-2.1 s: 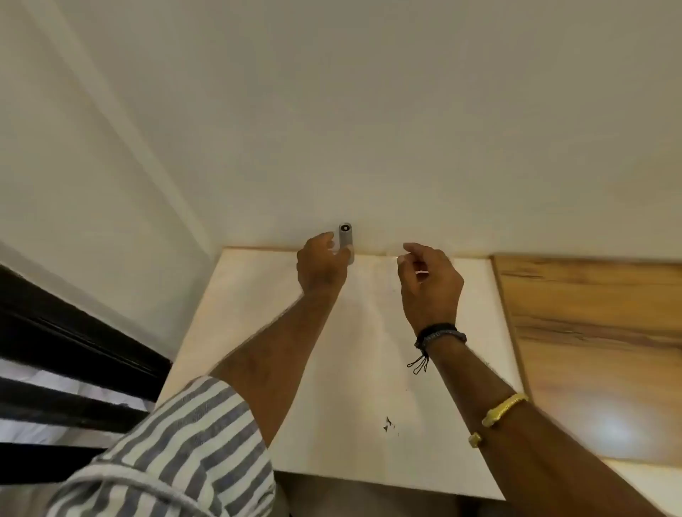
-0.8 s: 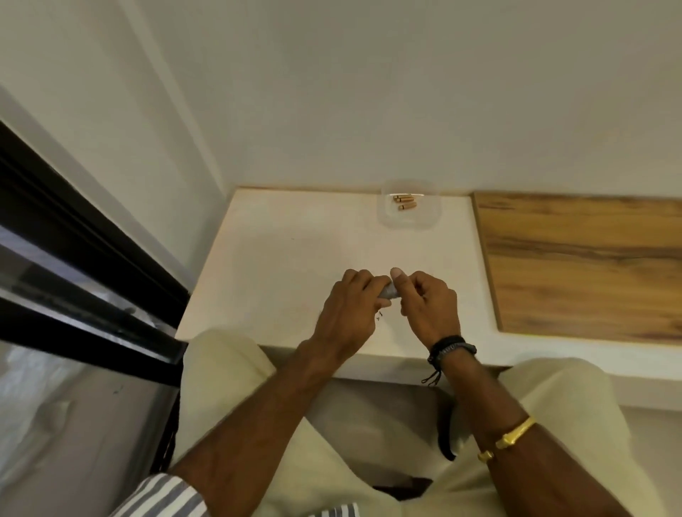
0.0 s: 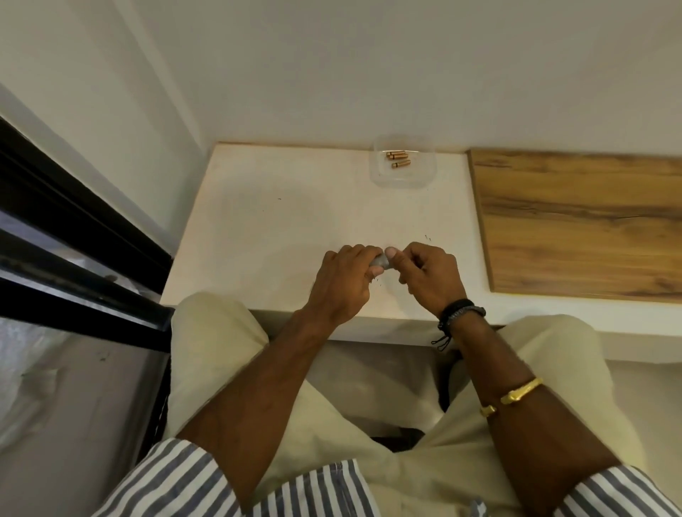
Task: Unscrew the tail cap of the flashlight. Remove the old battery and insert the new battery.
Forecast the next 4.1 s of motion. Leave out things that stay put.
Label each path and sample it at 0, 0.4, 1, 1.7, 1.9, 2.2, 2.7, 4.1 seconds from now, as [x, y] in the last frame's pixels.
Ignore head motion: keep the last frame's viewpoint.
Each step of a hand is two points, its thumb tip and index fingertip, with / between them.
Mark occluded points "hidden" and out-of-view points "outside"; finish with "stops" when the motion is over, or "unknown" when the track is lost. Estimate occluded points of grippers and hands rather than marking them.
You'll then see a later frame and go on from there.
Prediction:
grey flashlight tail cap: [388, 260] [388, 263] [388, 265] [386, 267] [389, 265] [386, 265] [388, 265] [426, 262]
right hand: [389, 248]/[399, 269] [390, 250]/[392, 268] [388, 271]/[383, 254] [386, 254]/[386, 266] [388, 273]/[383, 252] [385, 257]/[384, 261] [388, 253]/[386, 263] [419, 265]/[425, 254]

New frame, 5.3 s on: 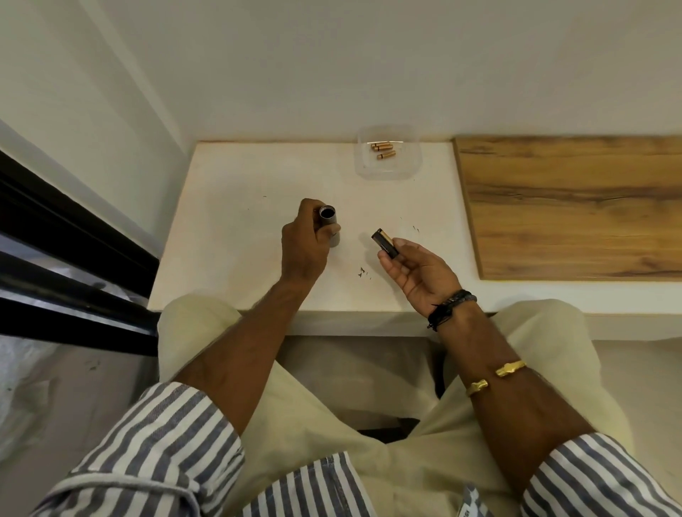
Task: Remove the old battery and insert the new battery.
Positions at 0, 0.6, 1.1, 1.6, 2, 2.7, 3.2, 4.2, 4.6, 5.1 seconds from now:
black battery holder: [386, 244] [384, 241] [364, 249] [360, 262] [360, 267] [357, 265] stops
copper-colored battery: hidden hidden [368, 247] [365, 261] [366, 267] [364, 266] [384, 250] [420, 248] hidden hidden
left hand: [329, 224]/[325, 213] [336, 233]/[319, 202] [359, 246]/[368, 242] [362, 256]/[363, 245] [362, 260]/[362, 250] [357, 260]/[358, 252] [360, 258]/[360, 251] [355, 257]/[366, 242] stops
right hand: [394, 247]/[392, 246] [393, 247]/[393, 241] [374, 252]/[374, 253] [369, 268]/[369, 260] [367, 272]/[365, 254] [367, 272]/[362, 258] [388, 258]/[389, 252] [423, 252]/[427, 246] [409, 244]/[406, 238] [374, 263]/[371, 248]

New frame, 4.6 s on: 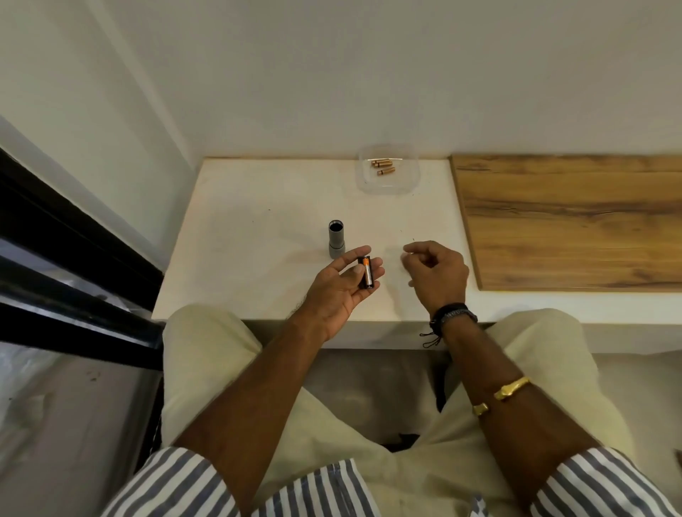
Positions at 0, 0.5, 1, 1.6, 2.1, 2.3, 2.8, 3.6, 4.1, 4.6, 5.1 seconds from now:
silver and orange battery: [368, 271] [364, 269] [365, 269] [373, 281] [378, 279] [377, 279] [380, 278] [380, 275] [433, 248] [424, 260] hidden
right hand: [409, 255]/[406, 250] [376, 273]/[373, 258] [371, 271]/[375, 258] [374, 271]/[375, 264] [378, 273]/[379, 262] [377, 271]/[379, 260] [384, 280]/[378, 262] [387, 262]/[384, 257] [438, 257]/[440, 251] [427, 261]/[429, 260] [398, 258]/[396, 255]

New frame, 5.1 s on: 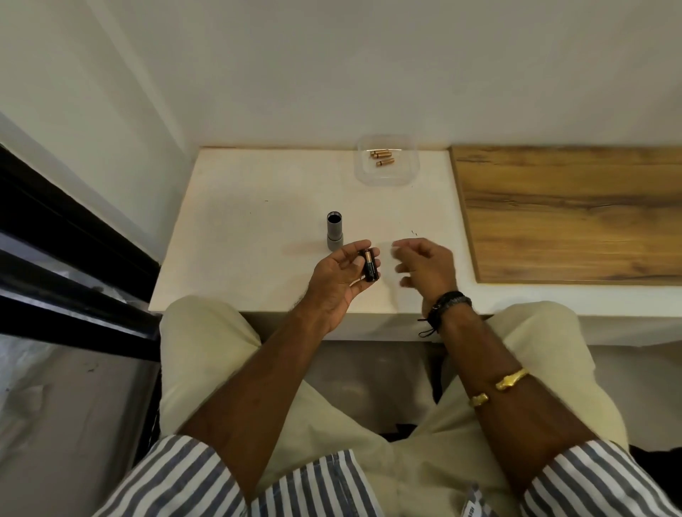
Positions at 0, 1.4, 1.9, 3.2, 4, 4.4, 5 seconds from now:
black battery holder: [369, 265] [376, 271] [366, 262] [358, 201] [316, 177] [312, 175] [359, 247]
black and copper battery: [370, 262] [381, 270] [394, 252] hidden [427, 247] stops
gold AAA battery: [385, 163] [385, 163] [385, 163] [385, 163] [384, 154] [383, 150] [373, 239]
left hand: [364, 261]/[370, 246] [368, 266]/[373, 252] [361, 260]/[361, 250] [351, 199]/[354, 189] [309, 171]/[314, 167] [304, 167]/[311, 163] [353, 237]/[359, 224]
right hand: [397, 250]/[395, 247] [384, 263]/[378, 252] [406, 244]/[406, 234] [415, 202]/[411, 192] [386, 151]/[380, 154] [380, 148]/[375, 148] [385, 229]/[385, 219]

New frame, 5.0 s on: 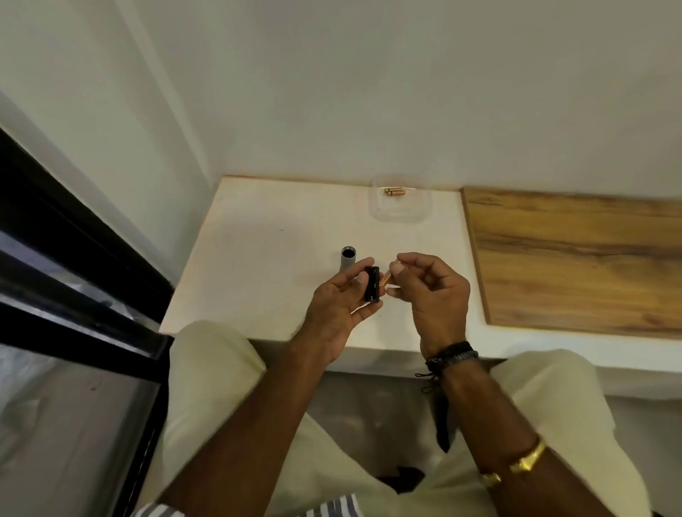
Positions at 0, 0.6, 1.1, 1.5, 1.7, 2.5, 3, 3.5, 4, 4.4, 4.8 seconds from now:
black battery holder: [372, 284] [371, 291] [348, 258] [320, 236] [321, 244] [316, 244] [361, 287] [365, 293] [360, 291] [365, 294] [340, 264]
gold AAA battery: [387, 277] [376, 293] [345, 260] [316, 239] hidden hidden hidden hidden hidden hidden hidden
gold AAA battery: [395, 193] [395, 193] [395, 193] [395, 193] [395, 193] [393, 190] [379, 275] [371, 296] [363, 288] [366, 291] [343, 265]
left hand: [368, 274]/[373, 261] [367, 284]/[369, 271] [338, 251]/[346, 246] [310, 232]/[317, 227] [312, 241]/[321, 235] [310, 235]/[320, 229] [359, 273]/[364, 270] [362, 282]/[368, 275] [353, 280]/[365, 278] [359, 283]/[370, 281] [337, 260]/[345, 253]
right hand: [398, 268]/[400, 259] [383, 283]/[382, 275] [381, 267]/[384, 255] [400, 194]/[398, 189] [403, 189]/[395, 186] [395, 188]/[395, 191] [387, 260]/[386, 254] [377, 284]/[378, 279] [372, 299]/[371, 289] [370, 304]/[372, 297] [387, 257]/[389, 252]

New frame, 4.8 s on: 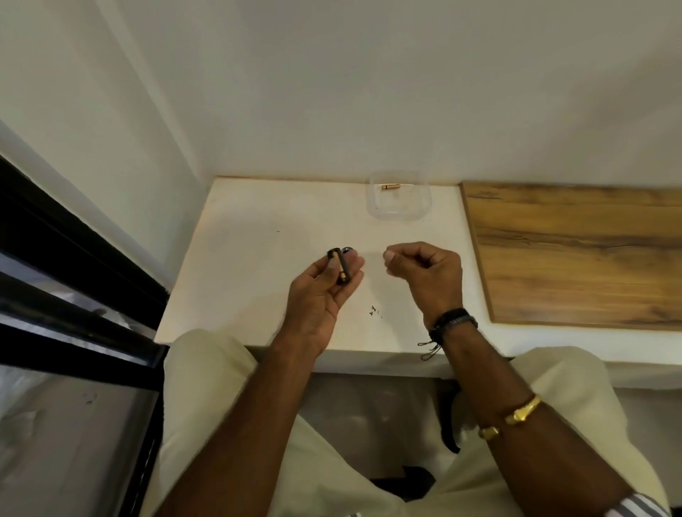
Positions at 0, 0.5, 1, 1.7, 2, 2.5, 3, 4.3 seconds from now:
black battery holder: [339, 265] [314, 249] [318, 249] [348, 271] [373, 296] [378, 301] [374, 299] [378, 292]
gold AAA battery: [390, 187] [390, 187] [389, 189] [388, 244] [400, 282] [389, 289] [379, 301] hidden
left hand: [336, 261]/[344, 254] [306, 245]/[313, 239] [311, 245]/[319, 240] [340, 267]/[349, 256] [366, 293]/[377, 279] [377, 295]/[380, 285] [373, 293]/[375, 282] [361, 275]/[360, 273]
right hand: [388, 257]/[390, 252] [393, 185]/[391, 181] [396, 187]/[387, 186] [392, 241]/[394, 230] [401, 283]/[406, 270] [395, 285]/[396, 274] [383, 294]/[381, 282] [376, 296]/[382, 276]

